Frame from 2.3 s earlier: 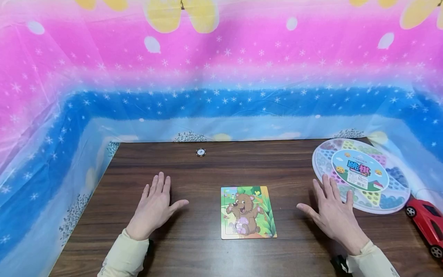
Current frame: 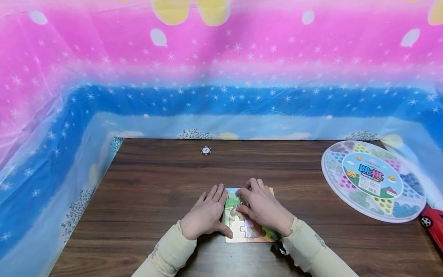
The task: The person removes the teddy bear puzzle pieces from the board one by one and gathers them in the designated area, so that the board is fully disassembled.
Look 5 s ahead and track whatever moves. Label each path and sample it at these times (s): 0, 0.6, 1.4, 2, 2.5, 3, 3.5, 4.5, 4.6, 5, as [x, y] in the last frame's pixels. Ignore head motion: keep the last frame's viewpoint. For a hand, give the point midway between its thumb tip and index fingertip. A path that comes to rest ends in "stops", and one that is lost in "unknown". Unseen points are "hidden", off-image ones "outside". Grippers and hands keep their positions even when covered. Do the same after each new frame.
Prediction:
puzzle corner piece with blue sky and grass: [235, 198] [234, 198] [234, 199] [234, 198] [234, 198] [234, 199] [234, 198] [294, 196] stops
right hand: [231, 199] [229, 198] [228, 197] [228, 197] [228, 197] [228, 196] [227, 196] [284, 190] stops

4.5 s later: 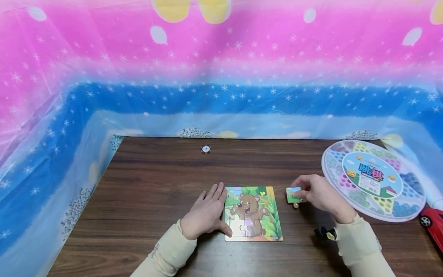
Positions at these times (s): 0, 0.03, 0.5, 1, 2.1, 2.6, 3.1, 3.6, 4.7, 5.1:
right hand: [284, 189] [285, 189] [284, 189] [283, 189] [283, 190] [284, 191] [285, 191] [268, 188] [244, 198] [244, 196]

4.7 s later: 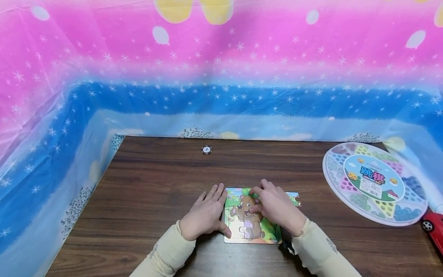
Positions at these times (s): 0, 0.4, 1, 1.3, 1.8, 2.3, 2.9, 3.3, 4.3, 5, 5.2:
puzzle edge piece with bear's forehead: [248, 199] [249, 198] [249, 198] [249, 198] [249, 198] [248, 198] [244, 203] [259, 197] [314, 197] [312, 198] [311, 198]
right hand: [244, 199] [245, 197] [248, 196] [249, 196] [246, 196] [244, 198] [240, 198] [256, 189] [311, 189] [309, 194] [307, 193]

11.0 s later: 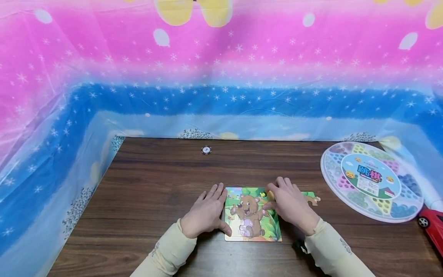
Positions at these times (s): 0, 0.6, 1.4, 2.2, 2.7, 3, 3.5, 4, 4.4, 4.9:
puzzle corner piece with yellow butterfly: [264, 197] [264, 197] [265, 196] [263, 196] [274, 189] [312, 189] [328, 197] stops
right hand: [258, 197] [258, 197] [259, 196] [255, 195] [270, 184] [305, 182] [322, 190] stops

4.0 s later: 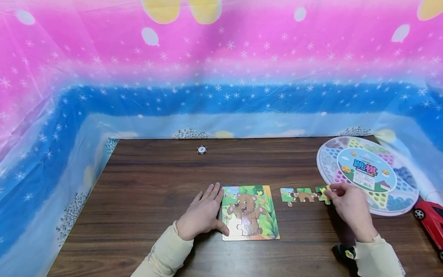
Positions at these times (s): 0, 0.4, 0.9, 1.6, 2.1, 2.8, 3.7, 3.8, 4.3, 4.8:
right hand: [318, 187] [318, 187] [318, 189] [324, 184] [262, 194] [230, 206] stops

